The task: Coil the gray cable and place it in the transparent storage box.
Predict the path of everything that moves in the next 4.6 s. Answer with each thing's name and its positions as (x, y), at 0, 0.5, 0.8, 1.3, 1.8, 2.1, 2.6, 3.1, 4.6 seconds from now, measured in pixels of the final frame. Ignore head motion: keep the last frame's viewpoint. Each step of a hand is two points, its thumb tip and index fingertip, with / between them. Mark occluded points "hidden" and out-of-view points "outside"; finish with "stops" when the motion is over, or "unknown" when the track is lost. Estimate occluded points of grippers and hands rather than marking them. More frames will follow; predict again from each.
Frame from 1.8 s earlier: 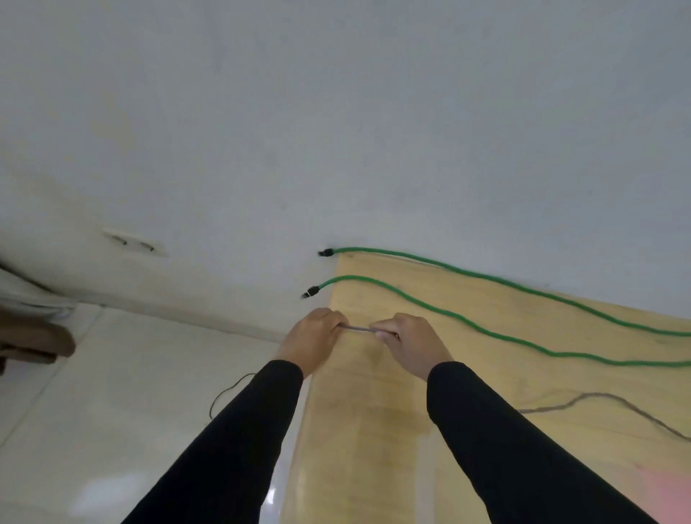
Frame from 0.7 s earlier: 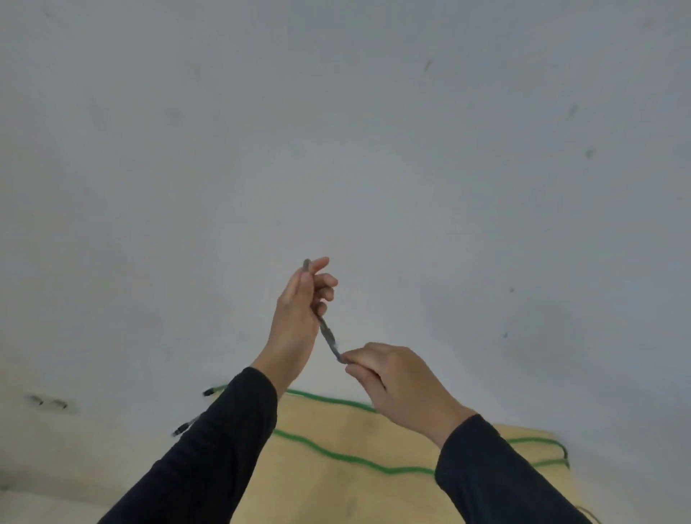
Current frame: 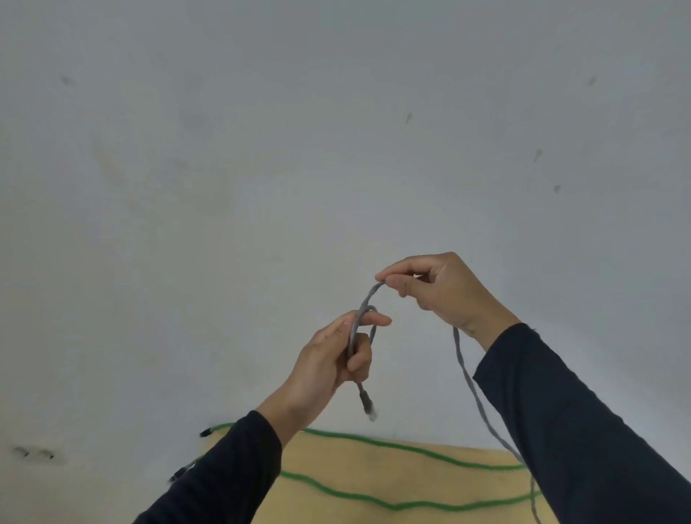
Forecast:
gray cable: (365, 306) (351, 283) (315, 325) (366, 323) (321, 283) (353, 328) (315, 265) (366, 321) (359, 319)
left hand: (351, 321)/(389, 328) (319, 268)/(361, 267) (288, 248)/(311, 242) (347, 302)/(403, 305) (322, 271)/(343, 290) (334, 306)/(395, 327) (311, 250)/(340, 249) (346, 295)/(412, 312) (323, 277)/(361, 309)
right hand: (387, 281)/(377, 282) (380, 304)/(364, 292) (335, 375)/(319, 355) (387, 273)/(374, 276) (330, 339)/(327, 341) (397, 270)/(386, 276) (329, 367)/(316, 360) (389, 288)/(370, 296) (381, 303)/(359, 285)

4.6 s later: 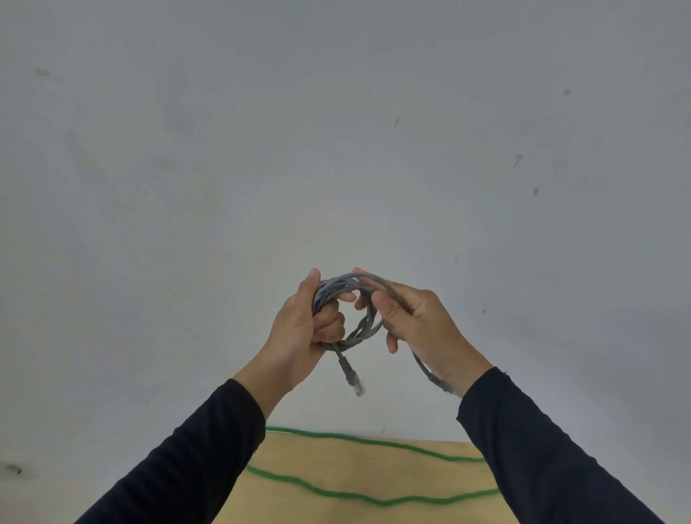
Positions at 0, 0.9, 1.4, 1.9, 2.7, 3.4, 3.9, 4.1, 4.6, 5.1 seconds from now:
gray cable: (352, 308) (327, 309) (341, 331) (362, 354) (346, 315) (335, 326) (308, 420) (294, 521) outside outside
left hand: (317, 269)/(354, 297) (295, 272)/(320, 278) (313, 287)/(335, 298) (338, 309)/(360, 319) (311, 281)/(334, 284) (304, 298)/(326, 303) (288, 384)/(310, 386) (285, 473)/(303, 471) outside outside
right hand: (373, 292)/(352, 275) (390, 303)/(366, 288) (400, 301)/(389, 301) (417, 287)/(411, 281) (361, 335)/(363, 297) (327, 350)/(318, 346) (334, 395)/(322, 375) (325, 491)/(316, 466) outside outside

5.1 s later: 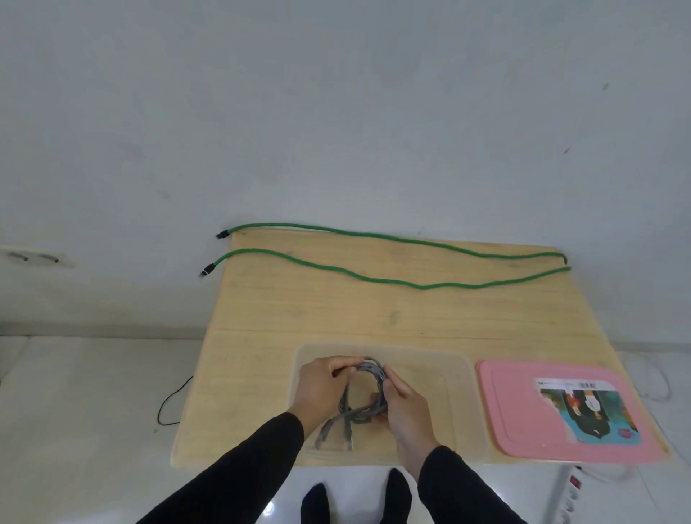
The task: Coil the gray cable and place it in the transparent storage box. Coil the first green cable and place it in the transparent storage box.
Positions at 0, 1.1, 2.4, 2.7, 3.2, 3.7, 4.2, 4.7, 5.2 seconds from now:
green cable: (389, 281) (389, 281) (393, 269) (337, 152) (381, 187) (482, 128) (372, 15) (461, 80) (417, 117)
left hand: (351, 366)/(363, 358) (333, 376)/(333, 370) (248, 210)/(259, 200) (295, 145)/(315, 145) (389, 44)/(411, 38) (577, 49)/(617, 69) outside outside (509, 19)/(519, 50)
right hand: (386, 382)/(381, 364) (365, 389)/(362, 362) (307, 216)/(301, 199) (356, 139)/(346, 115) (449, 186)/(429, 150) outside (473, 127)/(444, 109) outside (520, 76)/(506, 62)

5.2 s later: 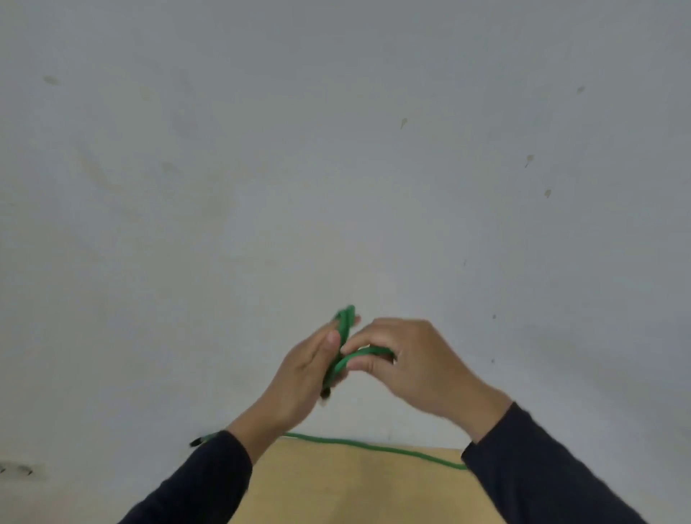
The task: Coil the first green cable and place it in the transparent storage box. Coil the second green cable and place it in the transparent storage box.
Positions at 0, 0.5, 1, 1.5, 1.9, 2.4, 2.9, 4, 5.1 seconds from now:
green cable: (343, 348) (369, 357) (351, 361) (365, 356) (351, 350) outside outside outside hidden
green cable: (378, 447) (378, 447) (378, 447) (378, 447) (378, 447) (378, 447) (378, 447) (378, 447) (231, 381)
left hand: (338, 326)/(363, 332) (337, 322)/(366, 321) (329, 326)/(356, 320) (339, 328)/(364, 320) (326, 325)/(344, 311) outside/(361, 516) outside (316, 503)/(316, 483) (217, 465)/(227, 444)
right hand: (344, 360)/(336, 350) (367, 318)/(353, 306) (395, 323)/(379, 316) (386, 331)/(374, 331) (380, 344)/(357, 334) outside/(391, 522) outside outside/(362, 517) (268, 465)/(267, 442)

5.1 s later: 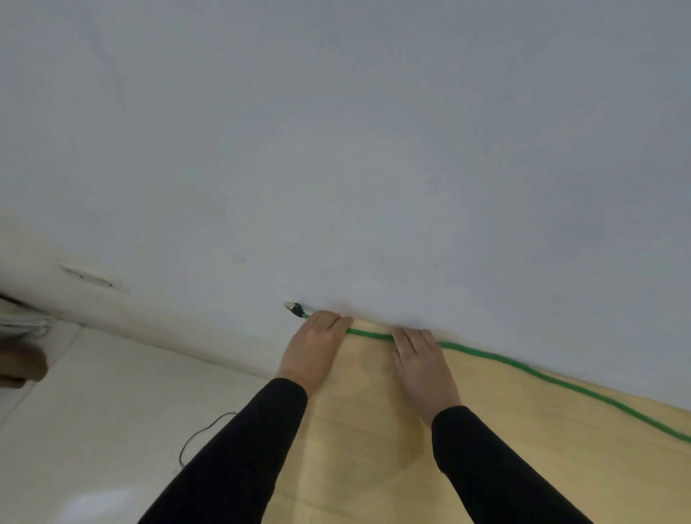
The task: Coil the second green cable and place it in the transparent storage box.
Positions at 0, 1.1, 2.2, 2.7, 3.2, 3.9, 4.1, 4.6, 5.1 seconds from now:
green cable: (486, 354) (593, 334) outside hidden outside outside outside outside outside
right hand: (399, 364)/(398, 336) outside unknown

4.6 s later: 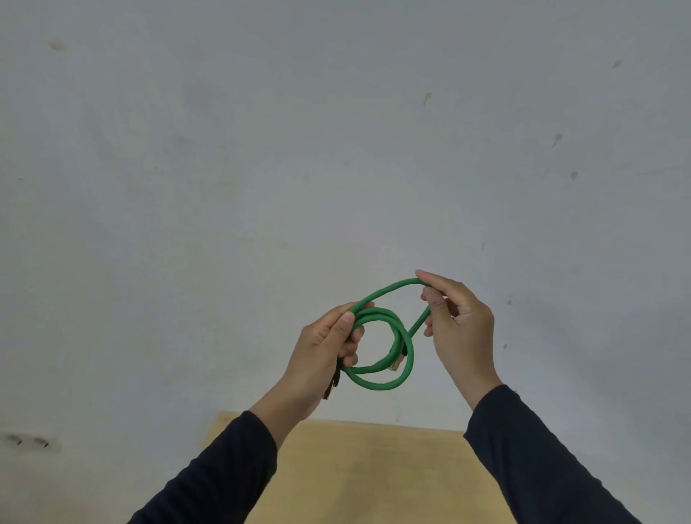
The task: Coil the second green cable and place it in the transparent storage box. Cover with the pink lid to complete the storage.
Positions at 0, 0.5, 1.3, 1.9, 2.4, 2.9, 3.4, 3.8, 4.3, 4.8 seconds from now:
green cable: (378, 346) (367, 317) (352, 337) (374, 498) outside outside outside outside stops
left hand: (351, 313)/(375, 308) (334, 298)/(358, 289) (333, 319)/(347, 312) (352, 467)/(358, 456) outside outside outside outside outside outside
right hand: (430, 289)/(418, 270) (403, 312)/(389, 294) (372, 327)/(368, 306) (388, 476)/(387, 451) outside outside outside outside outside outside

